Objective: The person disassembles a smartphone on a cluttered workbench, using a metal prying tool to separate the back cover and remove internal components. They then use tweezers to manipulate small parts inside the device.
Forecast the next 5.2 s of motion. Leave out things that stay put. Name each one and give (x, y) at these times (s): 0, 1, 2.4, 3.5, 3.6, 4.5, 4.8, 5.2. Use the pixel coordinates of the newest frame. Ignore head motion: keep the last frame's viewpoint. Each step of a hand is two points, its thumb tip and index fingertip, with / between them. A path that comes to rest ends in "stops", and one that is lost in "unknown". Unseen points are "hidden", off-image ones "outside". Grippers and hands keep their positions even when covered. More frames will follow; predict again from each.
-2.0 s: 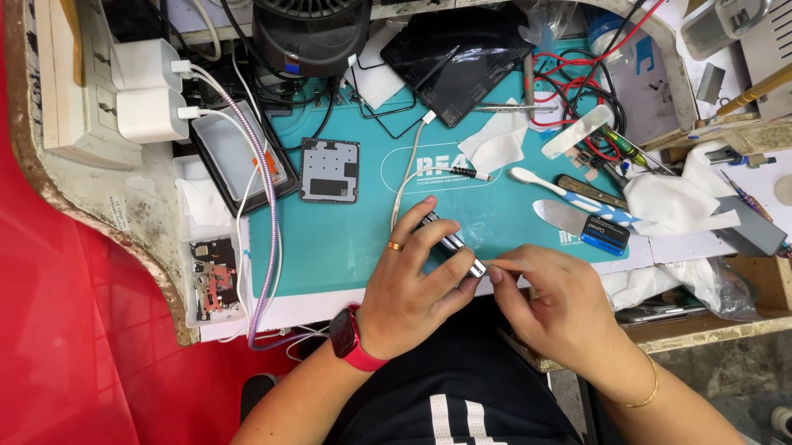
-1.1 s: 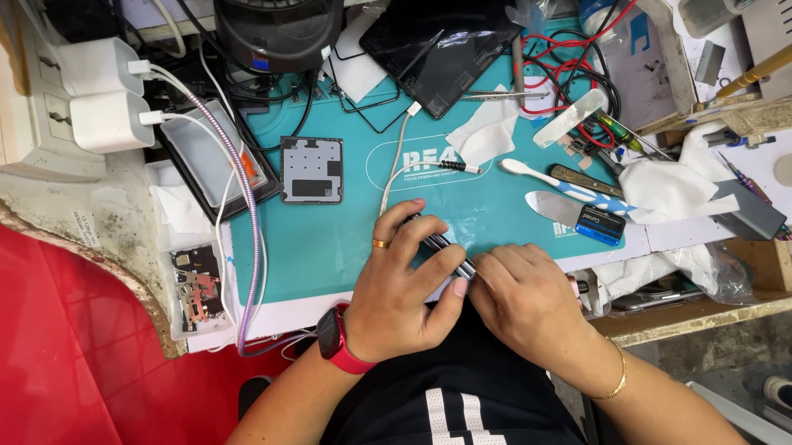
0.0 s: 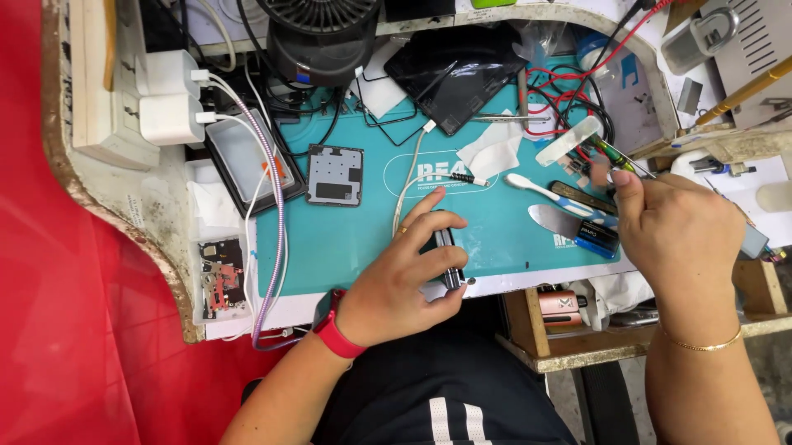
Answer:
folding smartphone: (447, 256) (430, 238) (436, 230) stops
thin pinkish pry card: (600, 174) hidden (551, 176) (508, 229) (487, 232) (472, 242) (467, 242) hidden
left hand: (464, 282)/(459, 274) (410, 268)/(429, 258) (435, 245)/(431, 241) (434, 238)/(430, 238) stops
right hand: (629, 173)/(640, 207) (475, 232)/(466, 232) (557, 173)/(559, 170) (510, 235)/(513, 223) (491, 235)/(492, 223) (473, 242)/(470, 242) (472, 239)/(472, 233) (467, 242)/(470, 242)

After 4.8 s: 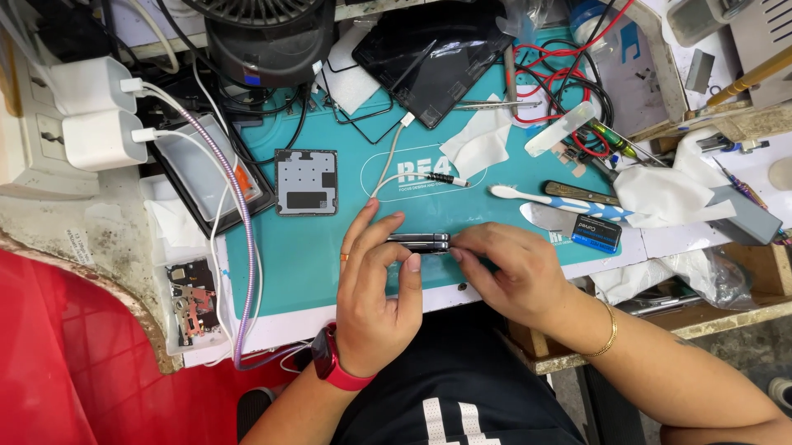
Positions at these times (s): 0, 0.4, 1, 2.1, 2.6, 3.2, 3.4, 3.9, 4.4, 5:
folding smartphone: (413, 242) (416, 241) (415, 245) (407, 245) (406, 245) (401, 245) (396, 246) (396, 238) stops
thin pinkish pry card: (453, 250) hidden hidden (594, 155) (592, 178) stops
metal tweezers: (495, 104) (495, 104) (495, 104) (495, 104) (495, 104) (483, 107) (535, 104) (472, 246) (455, 250) (456, 247)
left hand: (411, 257)/(409, 257) (410, 255)/(410, 259) (413, 253)/(403, 264) (406, 255)/(400, 262) (398, 250)/(393, 261) (384, 247)/(382, 261) (387, 251)/(383, 255) (387, 246)/(383, 249) stops
right hand: (458, 250)/(457, 244) (452, 252)/(456, 251) (459, 252)/(466, 269) (627, 164)/(604, 148) (675, 167)/(662, 153) (505, 112)/(502, 108) (580, 131)/(563, 111) (508, 249)/(496, 240) (496, 252)/(479, 244) (489, 251)/(482, 247)

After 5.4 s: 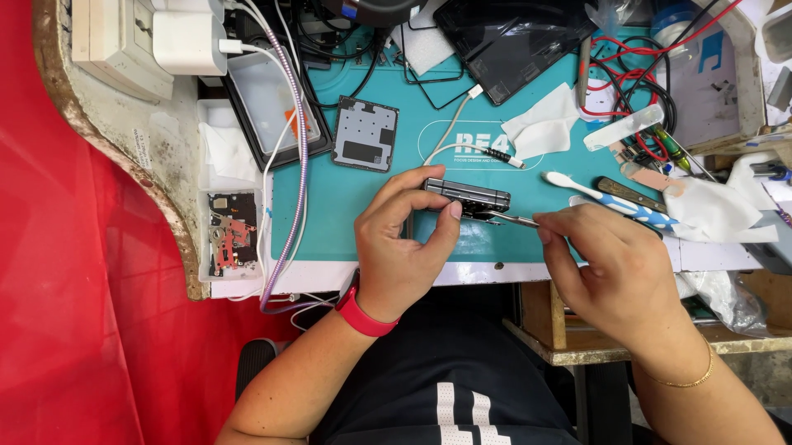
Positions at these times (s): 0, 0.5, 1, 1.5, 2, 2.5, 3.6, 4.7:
folding smartphone: (467, 197) (467, 196) (467, 196) (469, 196) (473, 189) (466, 180) (464, 187) (466, 189)
phone back cover with camera holes: hidden hidden hidden (468, 223) (468, 228) (460, 235) (473, 247) (471, 249)
metal tweezers: (525, 221) (529, 219) (527, 220) (588, 176) stops
left hand: (455, 204)/(451, 205) (455, 205)/(451, 205) (454, 207)/(451, 203) (449, 213)/(451, 203) (449, 231)/(457, 193) (461, 249)/(457, 171) (420, 222)/(446, 169) (427, 215)/(450, 170)
right hand: (552, 229)/(545, 227) (557, 226)/(554, 219) (557, 228)/(545, 223) (602, 182)/(603, 169) (501, 244)/(517, 219) (479, 249)/(473, 220) (510, 235)/(492, 232) (477, 248)/(454, 232)

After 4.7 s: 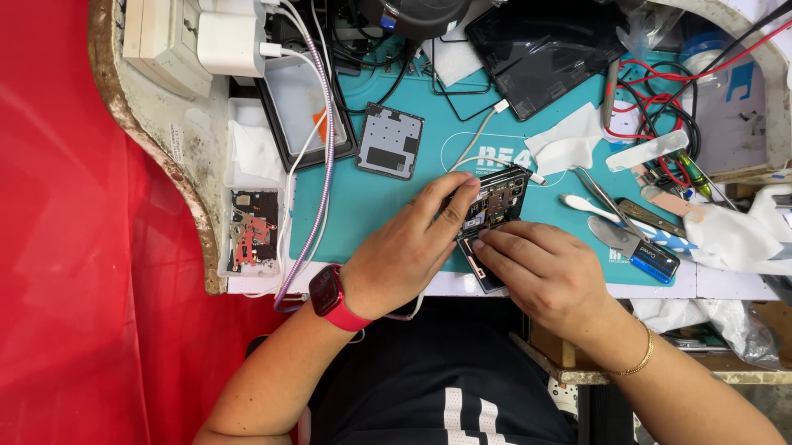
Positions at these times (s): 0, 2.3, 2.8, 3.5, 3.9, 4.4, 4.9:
clear needle-tip squeeze bottle: hidden hidden (562, 241) (610, 241) outside hidden hidden
left hand: (448, 225)/(476, 183) (464, 247)/(474, 253) (466, 244)/(473, 254) (466, 248)/(477, 252) (475, 251)/(482, 252) (471, 248)/(481, 254) (468, 248)/(482, 251)

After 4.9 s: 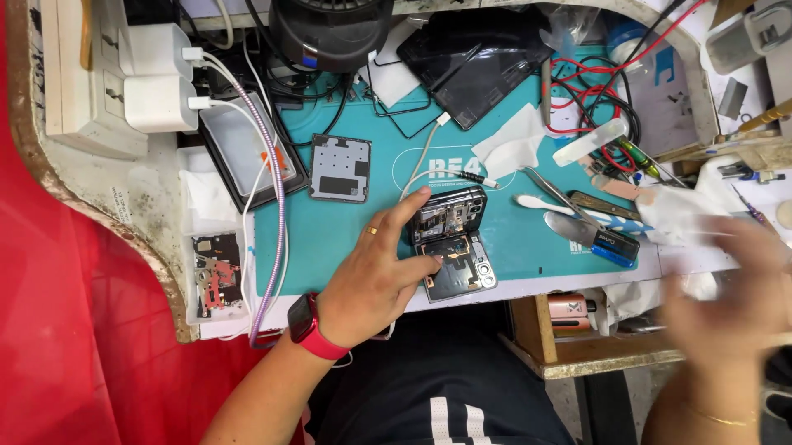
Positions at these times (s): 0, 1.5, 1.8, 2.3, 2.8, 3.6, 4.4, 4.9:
phone back cover with camera holes: (457, 267) (453, 285) (445, 287) (442, 284) (442, 282) (442, 278) (450, 281) (483, 284)
left hand: (421, 264)/(434, 265) (415, 244)/(455, 223) (417, 239)/(456, 219) (414, 232)/(451, 213) (409, 233)/(445, 209) (403, 233)/(438, 202) (398, 233)/(436, 197) (406, 240)/(428, 191)

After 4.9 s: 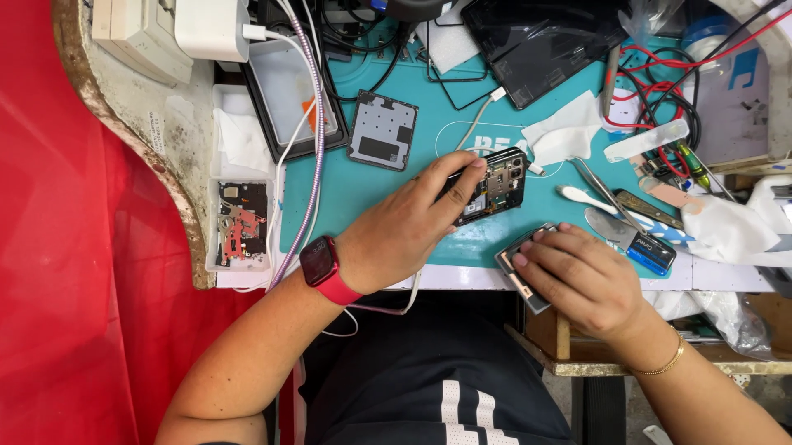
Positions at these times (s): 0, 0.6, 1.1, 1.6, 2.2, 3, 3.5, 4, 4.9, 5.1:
folding smartphone: (489, 185) (461, 215) (456, 212) (457, 216) (462, 223) (461, 221) (462, 221) (457, 218) (481, 228) (478, 233)
phone back cover with camera holes: (537, 267) (421, 130) (375, 127) (391, 114) (416, 89) stops
black tray with clear plastic insert: (293, 99) (293, 99) (293, 99) (293, 99) (251, 103) (274, 105) (241, 120) stops
left hand: (445, 214)/(485, 163) (443, 255)/(449, 185) (434, 259)/(448, 185) (436, 262)/(450, 187) (441, 263)/(453, 199) (442, 263)/(455, 193) (442, 262)/(454, 194) (440, 263)/(454, 192) (451, 269)/(474, 188) (452, 274)/(475, 189)
right hand: (531, 272)/(518, 260) (432, 125)/(403, 122) (400, 171)/(372, 129) (399, 153)/(384, 92) (317, 143)/(307, 131) (302, 113)/(323, 87) (286, 129)/(297, 112) (331, 111)/(318, 116) (531, 202)/(526, 194) (529, 202)/(530, 197)

